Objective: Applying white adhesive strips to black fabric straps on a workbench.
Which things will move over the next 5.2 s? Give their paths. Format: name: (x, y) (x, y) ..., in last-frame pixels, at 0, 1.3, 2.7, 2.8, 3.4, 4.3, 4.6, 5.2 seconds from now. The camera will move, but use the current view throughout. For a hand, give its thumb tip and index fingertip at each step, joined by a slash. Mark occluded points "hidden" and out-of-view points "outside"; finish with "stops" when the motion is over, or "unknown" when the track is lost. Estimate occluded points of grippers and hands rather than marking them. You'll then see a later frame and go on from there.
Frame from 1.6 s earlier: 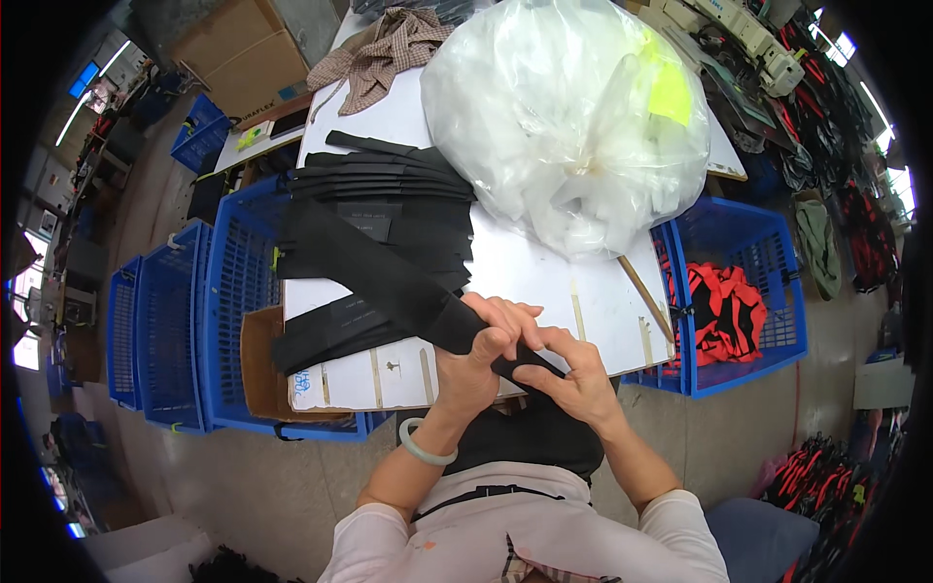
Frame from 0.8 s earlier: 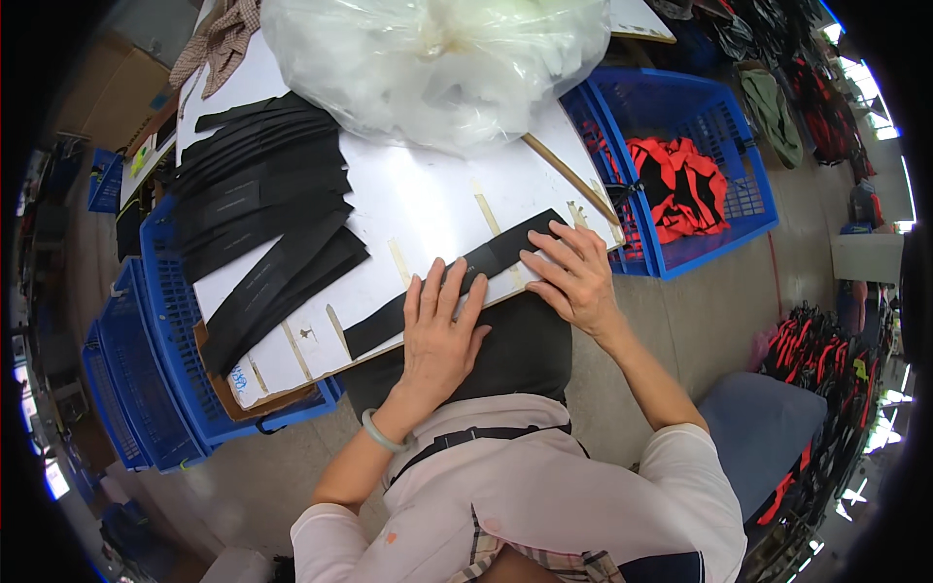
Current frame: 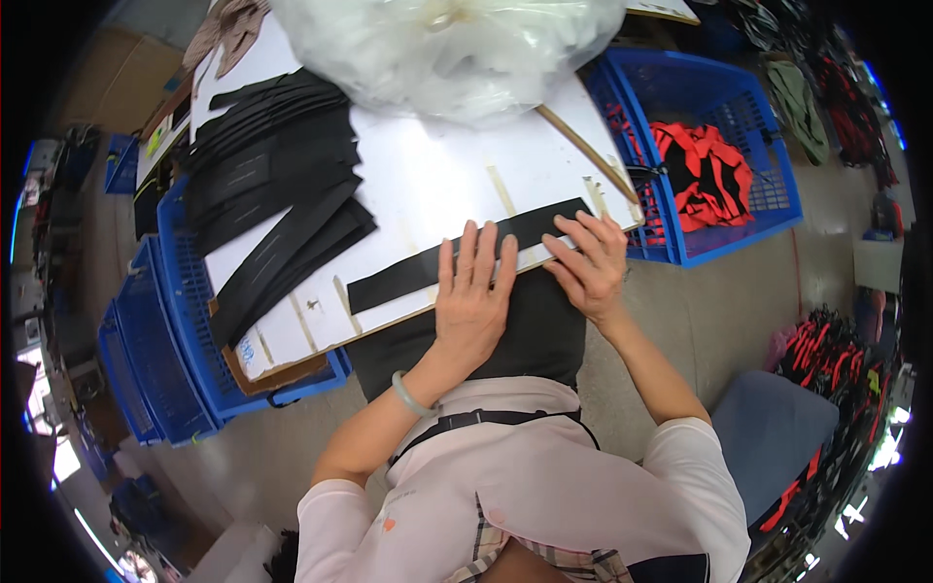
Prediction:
left hand: (497, 288)/(509, 240) (494, 283)/(508, 244) (495, 286)/(513, 244) (494, 285)/(512, 244) (487, 286)/(505, 241) (509, 278)/(516, 245) (483, 272)/(476, 228) (507, 286)/(508, 244)
right hand: (551, 263)/(551, 241) (533, 256)/(533, 239) (552, 219)/(556, 191) (554, 221)/(559, 193) (557, 218)/(583, 203) (443, 240)/(433, 222) (476, 218)/(469, 204) (549, 231)/(547, 211)

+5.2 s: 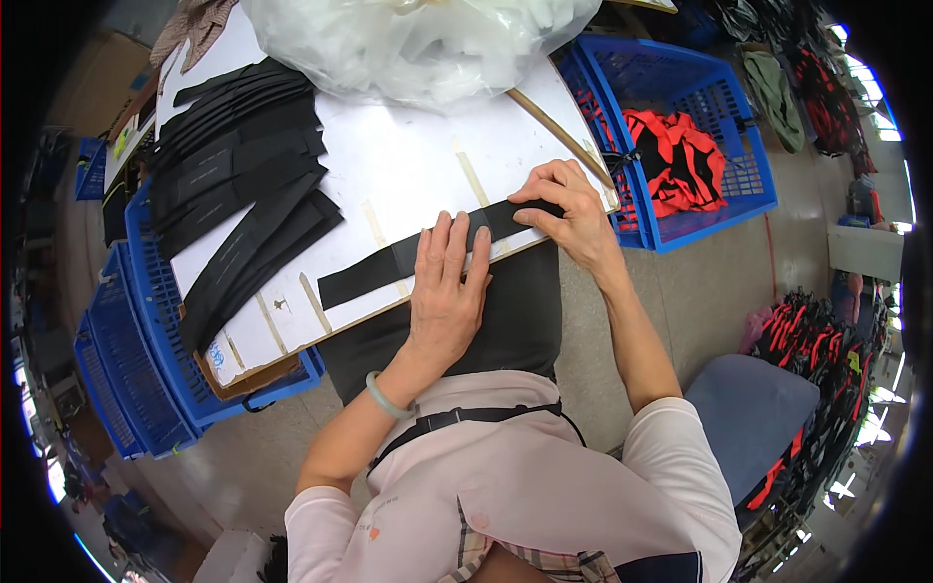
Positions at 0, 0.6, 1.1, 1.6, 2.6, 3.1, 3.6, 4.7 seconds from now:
black fabric strap: (445, 242) (443, 243) (444, 242) (436, 248) (439, 245) (415, 301) (242, 265) (238, 255)
black fabric strap: (222, 197) (222, 197) (222, 197) (222, 197) (222, 197) (222, 197) (225, 201) (247, 253)
left hand: (481, 277)/(482, 233) (479, 273)/(486, 234) (482, 272)/(485, 233) (484, 272)/(487, 236) (496, 271)/(497, 226) (463, 297)/(469, 258) (290, 261)/(267, 230) (257, 231)/(277, 212)
right hand: (524, 219)/(522, 199) (529, 217)/(525, 196) (531, 217)/(525, 194) (461, 224)/(458, 207) (372, 279)/(378, 264) (445, 138)/(445, 140) (251, 192)/(231, 177) (350, 258)/(370, 252)

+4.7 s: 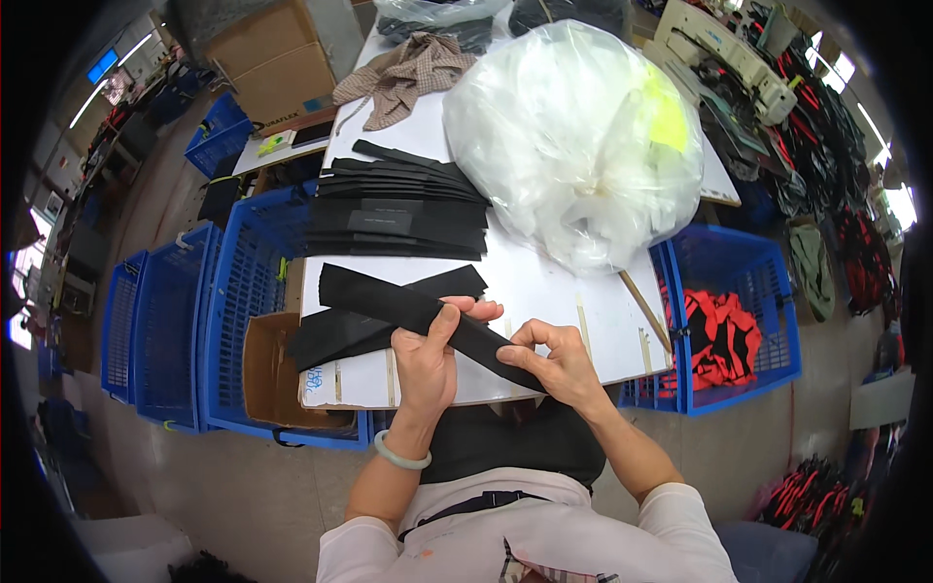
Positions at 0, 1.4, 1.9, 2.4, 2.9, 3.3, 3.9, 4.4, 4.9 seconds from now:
black fabric strap: (430, 316) (487, 290) (465, 321) (491, 306) (484, 307) (486, 317) (477, 318) (474, 324) (431, 288)
white adhesive strip: hidden hidden (560, 211) (561, 319) (524, 334) (544, 342) (516, 339) (524, 351) (505, 358)
left hand: (453, 306)/(471, 300) (512, 281)/(524, 302) (483, 297)/(488, 333) (530, 319)/(537, 305) (535, 348)/(542, 324) (542, 359)/(547, 326) (533, 348)/(531, 342) (531, 340)/(529, 344) (421, 249)/(446, 274)
right hand: (500, 353)/(509, 354) (518, 349)/(533, 328) (549, 213)/(553, 217) (578, 323)/(579, 309) (549, 354)/(552, 334) (554, 343)/(558, 331) (532, 371)/(534, 344) (526, 365)/(530, 352) (514, 372)/(530, 364)

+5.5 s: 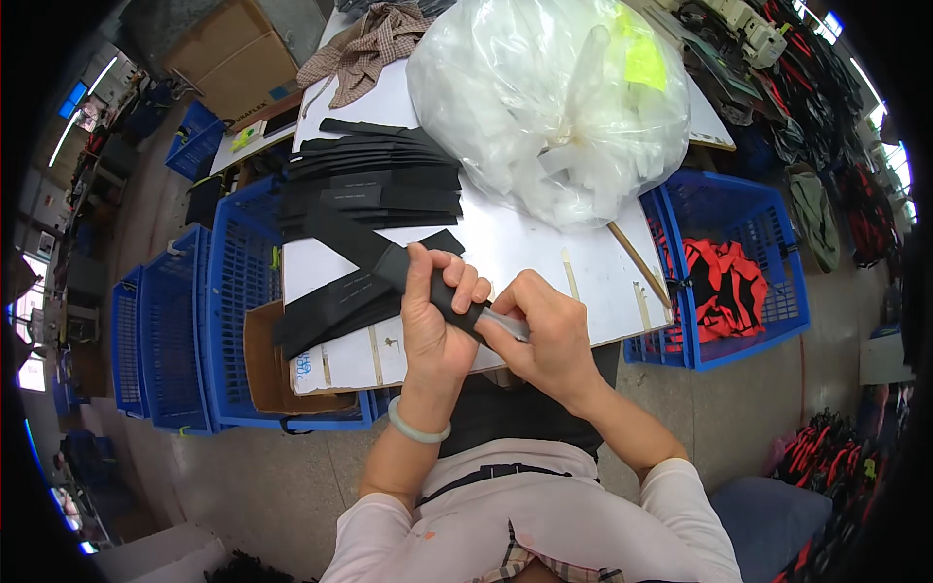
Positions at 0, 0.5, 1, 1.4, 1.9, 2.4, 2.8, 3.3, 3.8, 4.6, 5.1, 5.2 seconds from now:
black fabric strap: (408, 273) (403, 274) (396, 271) (391, 266) (415, 275) (455, 303) (454, 297) (483, 303) (532, 331) stops
white adhesive strip: (504, 322) (475, 319) hidden hidden hidden hidden hidden hidden hidden hidden hidden hidden
left hand: (403, 247)/(438, 266) (384, 242)/(420, 269) (380, 243)/(420, 266) (370, 242)/(414, 262) (443, 270)/(456, 297) (471, 320)/(513, 321) (457, 308)/(508, 319) (513, 363)/(508, 340) (527, 377)/(548, 332) (547, 366)/(563, 327) stops
right hand: (486, 328)/(509, 310) (493, 340)/(509, 327) (476, 348)/(465, 312) (468, 351)/(459, 314) (488, 361)/(487, 332) (513, 345)/(507, 344) (519, 356)/(513, 346) (582, 311)/(584, 295) (588, 365)/(588, 328) (599, 346)/(589, 322) stops

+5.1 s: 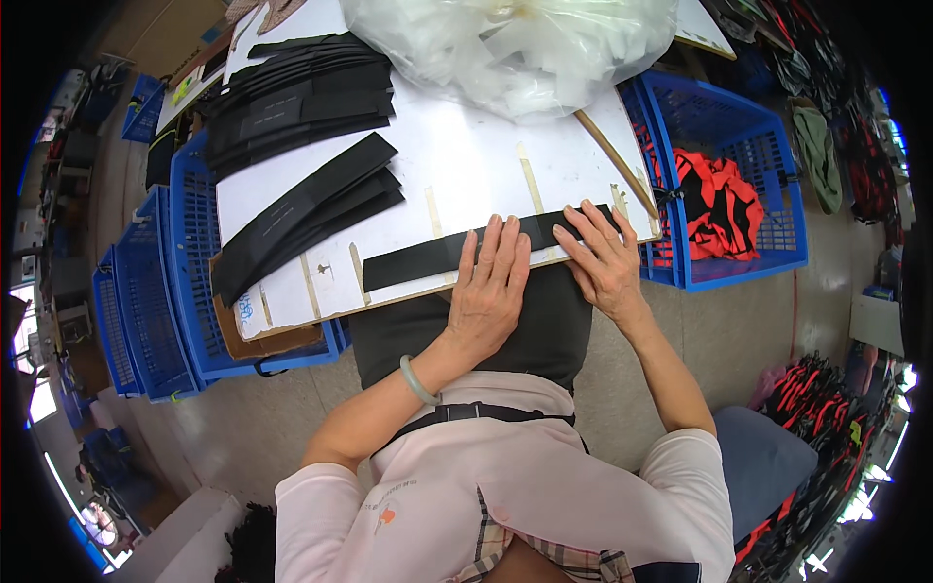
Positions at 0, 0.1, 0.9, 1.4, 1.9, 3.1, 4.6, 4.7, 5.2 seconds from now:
black fabric strap: (490, 243) (490, 241) (506, 234) (499, 237) (492, 240) (283, 222) (278, 213) stops
black fabric strap: (280, 137) (280, 137) (280, 137) (280, 137) (280, 137) (272, 151) (354, 153) (355, 152) (369, 166)
left hand: (513, 283)/(526, 239) (515, 280)/(531, 238) (507, 283)/(535, 239) (505, 277)/(532, 240) (509, 277)/(529, 241) (331, 238)/(317, 203) (363, 126)/(393, 143) (354, 126)/(385, 137) (399, 129)/(412, 161)
right hand: (572, 257)/(557, 232) (573, 256)/(559, 230) (598, 227)/(615, 210) (602, 224)/(626, 208) (607, 224)/(629, 206) (368, 131)/(369, 121) (458, 199)/(464, 175) (454, 202)/(463, 175) (436, 214)/(450, 194)

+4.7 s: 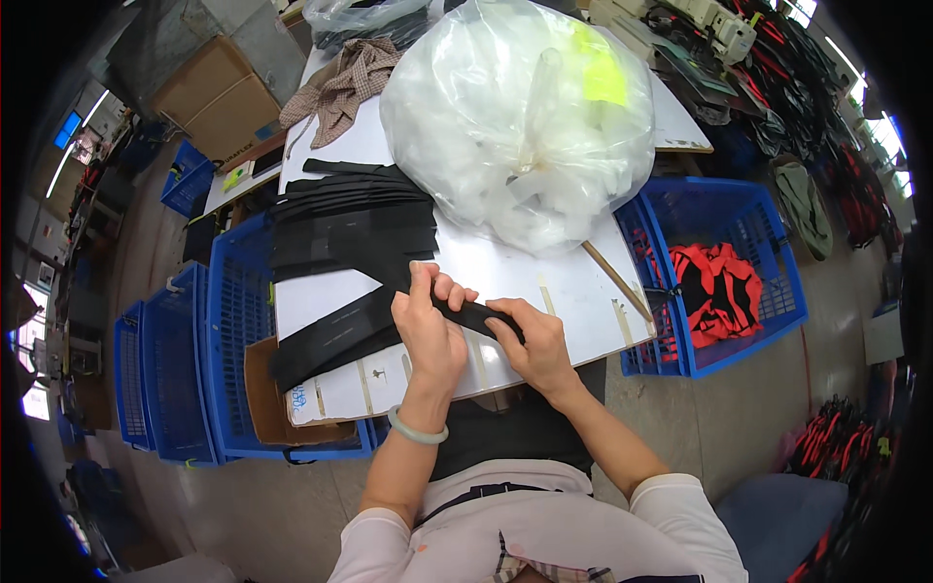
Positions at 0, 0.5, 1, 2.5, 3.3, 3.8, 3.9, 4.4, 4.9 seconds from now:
black fabric strap: (408, 280) (421, 293) (398, 326) (425, 313) (405, 306) (396, 305) (395, 303) (391, 302) (398, 312)
white adhesive strip: hidden hidden (528, 202) (473, 336) (486, 365) (467, 346) (463, 345) hidden hidden
left hand: (414, 262)/(437, 273) (448, 267)/(458, 293) (409, 293)/(419, 321) (495, 339)/(494, 335) (403, 281)/(434, 304) (382, 274)/(413, 297) (378, 271)/(407, 294) (379, 272)/(409, 291) (410, 306)/(466, 311)
right hand: (489, 325)/(496, 304) (477, 335)/(487, 319) (536, 214)/(542, 209) (492, 354)/(498, 337) (473, 365)/(494, 356) (476, 365)/(490, 352) (479, 366)/(489, 352) (458, 384)/(451, 342) (492, 350)/(495, 322)

